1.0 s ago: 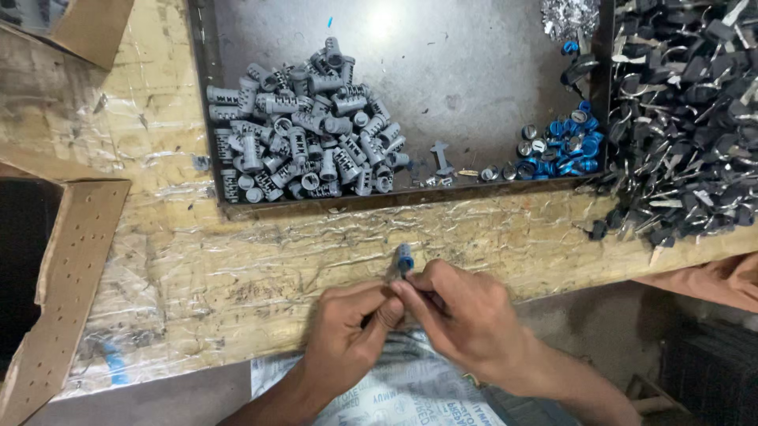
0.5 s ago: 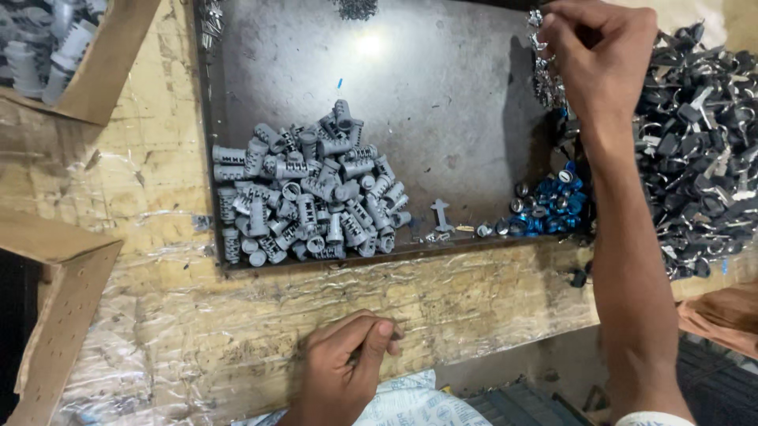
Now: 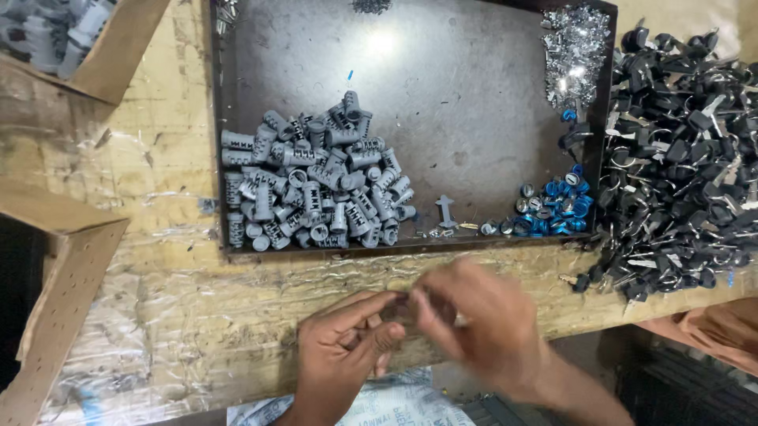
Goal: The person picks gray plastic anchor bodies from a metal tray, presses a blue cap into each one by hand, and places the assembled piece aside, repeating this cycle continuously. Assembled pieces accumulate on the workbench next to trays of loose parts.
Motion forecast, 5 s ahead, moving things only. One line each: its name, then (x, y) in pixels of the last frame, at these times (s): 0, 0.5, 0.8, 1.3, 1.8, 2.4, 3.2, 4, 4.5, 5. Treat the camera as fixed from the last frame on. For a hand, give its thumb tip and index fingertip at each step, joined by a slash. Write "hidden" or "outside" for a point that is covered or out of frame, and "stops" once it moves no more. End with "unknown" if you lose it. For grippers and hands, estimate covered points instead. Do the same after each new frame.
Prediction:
small silver metal piece: (403, 301) (373, 318) (369, 298) (365, 314) (365, 297) (360, 300) (356, 296) (445, 333) (440, 325) hidden
left hand: (400, 329)/(402, 298) (363, 316)/(376, 311) (365, 303)/(361, 292) (357, 313)/(361, 316) (359, 299)/(358, 302) (353, 300)/(354, 301) (354, 299)/(355, 304) (439, 339)/(439, 334) (431, 338)/(426, 332) (399, 309)/(399, 313)
right hand: (415, 294)/(417, 283) (429, 236)/(416, 223) (411, 29)/(392, 6) (446, 66)/(442, 53) (434, 77)/(432, 61) (484, 107)/(483, 92) (470, 126)/(476, 125) (462, 332)/(438, 336) (452, 314)/(456, 309) (330, 1)/outside

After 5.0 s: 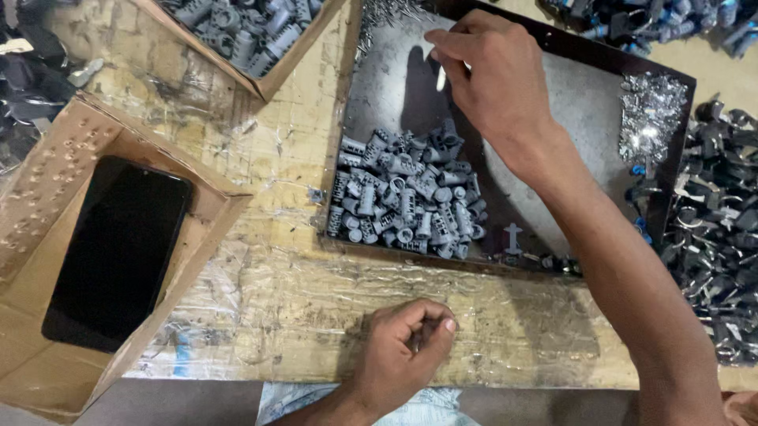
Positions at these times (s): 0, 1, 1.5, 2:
left hand: (452, 328)/(450, 333) (465, 337)/(462, 341) (454, 320)/(452, 326) (461, 327)/(474, 332)
right hand: (442, 47)/(429, 41) (468, 97)/(463, 84) (483, 91)/(487, 86) (470, 338)/(482, 338)

